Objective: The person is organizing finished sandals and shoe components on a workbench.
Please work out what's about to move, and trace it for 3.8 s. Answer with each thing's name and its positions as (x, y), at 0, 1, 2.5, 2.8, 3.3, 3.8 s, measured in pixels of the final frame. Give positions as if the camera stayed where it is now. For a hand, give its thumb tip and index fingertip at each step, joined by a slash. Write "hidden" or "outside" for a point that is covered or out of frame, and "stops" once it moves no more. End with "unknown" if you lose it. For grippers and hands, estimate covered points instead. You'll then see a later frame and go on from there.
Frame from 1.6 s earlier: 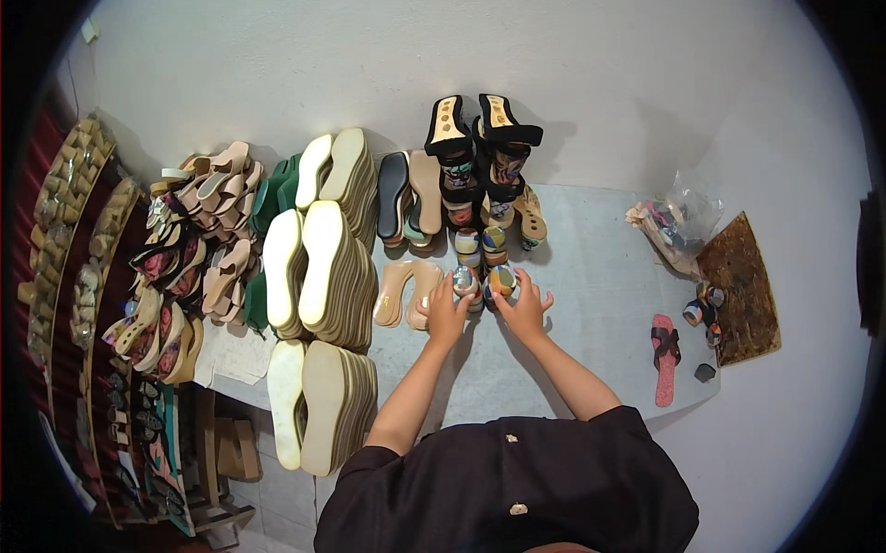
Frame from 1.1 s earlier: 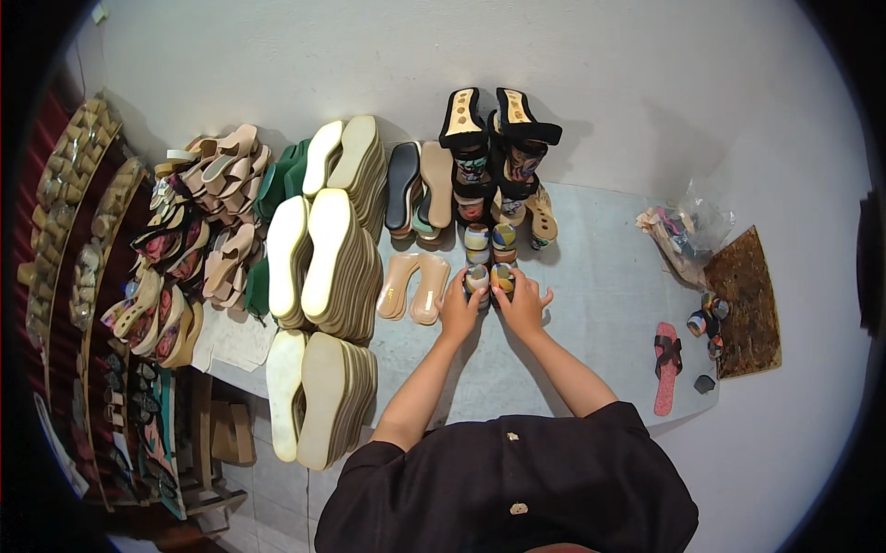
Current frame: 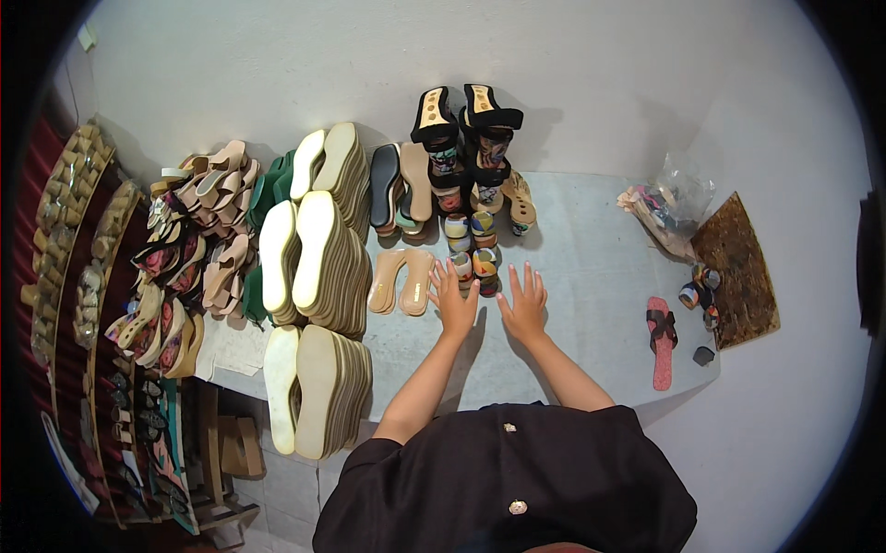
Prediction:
multicolored heel block: (689, 294) (689, 294) (666, 311) (657, 307) (658, 313) (625, 317)
multicolored heel block: (712, 318) (712, 318) (712, 318) (707, 318) (700, 317) (668, 316)
left hand: (480, 284)/(448, 260) (616, 341)/(609, 336) (667, 327)/(674, 297) (662, 320)/(658, 285) (662, 326)/(656, 290) (630, 331)/(622, 298)
right hand: (500, 298)/(511, 269) (656, 352)/(676, 337) (679, 315)/(695, 294) (682, 332)/(698, 309) (687, 329)/(701, 312) (666, 304)/(659, 315)

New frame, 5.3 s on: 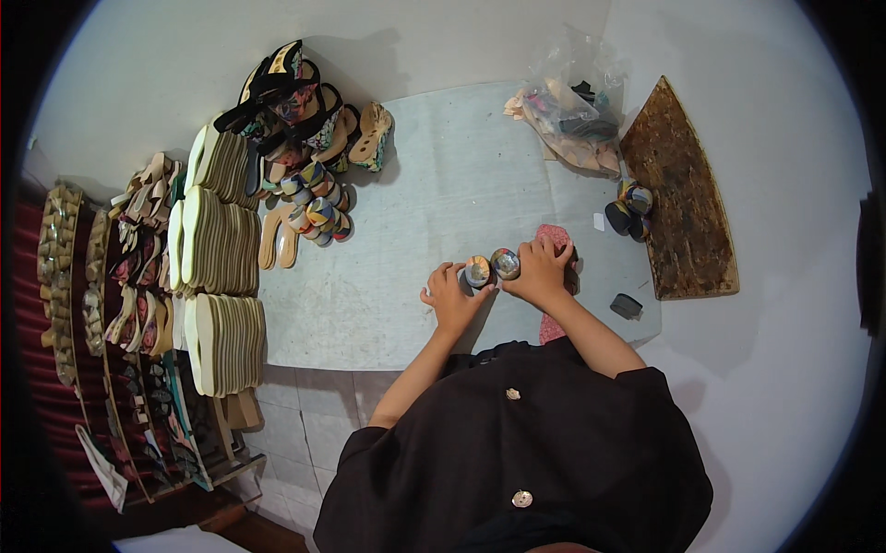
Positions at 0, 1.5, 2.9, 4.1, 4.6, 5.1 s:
multicolored heel block: (478, 272) (279, 220) (302, 209) (288, 213) stops
multicolored heel block: (507, 263) (309, 211) (316, 201) (305, 203) stops
left hand: (490, 289)/(463, 269) (305, 225)/(286, 216) (322, 211)/(305, 204) (414, 266)/(386, 243) (523, 273)/(512, 243) (524, 247)/(519, 227)
right hand: (507, 283)/(523, 258) (322, 226)/(342, 205) (322, 213)/(343, 186) (473, 267)/(490, 242) (586, 277)/(602, 250) (604, 240)/(620, 215)

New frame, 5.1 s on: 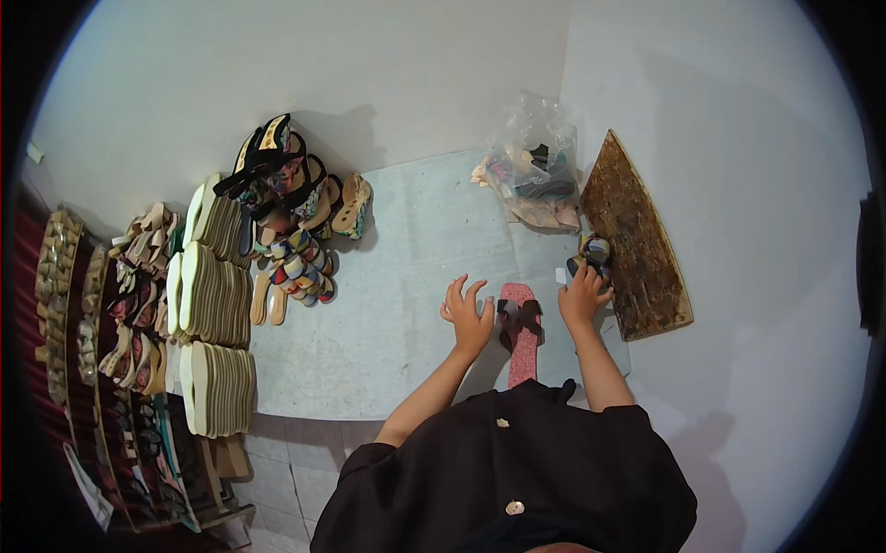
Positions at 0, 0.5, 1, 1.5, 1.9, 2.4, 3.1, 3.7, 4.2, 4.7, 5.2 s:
blue and yellow patterned heel block: (577, 267) (548, 276) (487, 290) (445, 315) stops
blue and yellow patterned heel block: hidden (566, 268) (567, 294) (569, 319) (522, 303) (476, 317) stops
multicolored heel block: hidden (588, 247) (588, 247) (588, 247) (588, 247) (588, 247) (588, 247) (588, 247) (587, 245) (509, 252) (435, 308)
multicolored heel block: hidden (598, 272) (598, 272) (598, 272) (598, 272) (598, 272) (598, 272) (595, 274) (592, 276) (582, 283) (519, 288)
left hand: (490, 304)/(485, 286) (521, 311)/(507, 280) (497, 313)/(479, 283) (460, 327)/(434, 312) (459, 332)/(430, 315) (456, 335)/(434, 314) (462, 337)/(437, 315) (501, 306)/(489, 281) (576, 264)/(595, 244) (520, 272)/(488, 231) (449, 318)/(424, 290)
right hand: (569, 290)/(583, 266) (552, 297)/(554, 278) (551, 310)/(548, 281) (563, 335)/(573, 309) (517, 317)/(523, 294) (477, 331)/(482, 314) (482, 341)/(489, 307) (570, 290)/(583, 259) (575, 301)/(588, 276) (575, 301)/(591, 279) (518, 306)/(530, 279)

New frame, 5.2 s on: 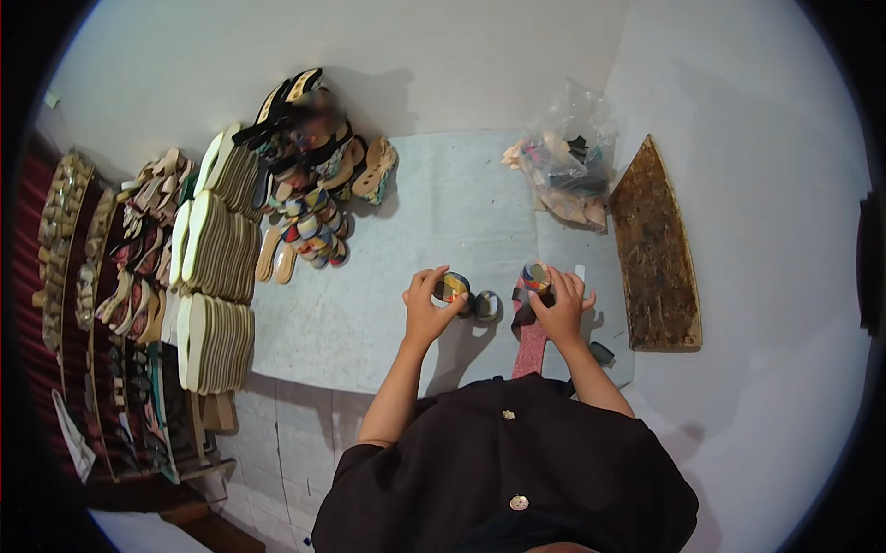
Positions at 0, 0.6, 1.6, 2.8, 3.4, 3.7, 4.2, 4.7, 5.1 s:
multicolored heel block: (451, 288) (420, 332) (431, 339) hidden hidden hidden (429, 338) (429, 344) (351, 334)
multicolored heel block: (537, 279) (478, 318) (462, 344) (462, 344) (462, 344) (462, 344) (462, 344) (457, 343) (385, 338)
worn brown wooden board: (655, 252) (655, 252) (655, 252) (630, 170) (634, 171) (637, 178) stops
left hand: (464, 300)/(442, 267) (434, 330)/(412, 327) (438, 327)/(419, 318) (639, 224)/(639, 197) (649, 230)/(654, 213) (602, 252)/(612, 222) (435, 338)/(414, 310) (441, 359)/(421, 331) (365, 350)/(347, 321)
right hand: (534, 297)/(550, 272) (492, 340)/(491, 317) (477, 362)/(481, 344) (641, 225)/(649, 221) (637, 275)/(649, 262) (608, 289)/(620, 273) (489, 340)/(495, 319) (461, 360)/(464, 328) (407, 346)/(387, 328)

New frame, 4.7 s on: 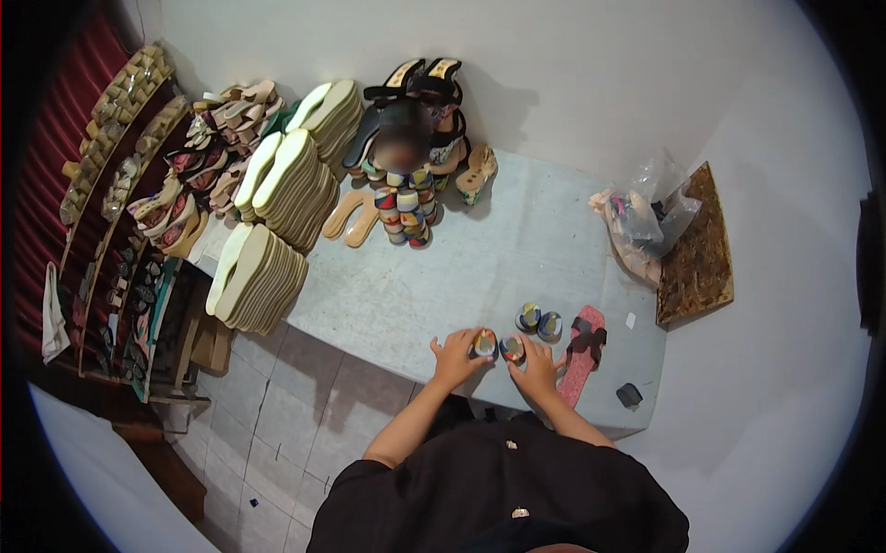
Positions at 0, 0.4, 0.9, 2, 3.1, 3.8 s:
multicolored heel block: (483, 344) (410, 313) (381, 302) (388, 293) (369, 205) (395, 181)
multicolored heel block: (514, 350) (449, 325) (414, 297) (415, 293) (413, 217) (411, 179)
left hand: (490, 361)/(479, 330) (419, 332)/(410, 300) (385, 322)/(385, 291) (398, 312)/(383, 283) (379, 226)/(363, 199) (402, 194)/(389, 179)
right hand: (508, 367)/(520, 338) (463, 340)/(449, 317) (415, 311)/(417, 287) (418, 312)/(440, 287) (414, 237)/(431, 220) (411, 196)/(429, 184)

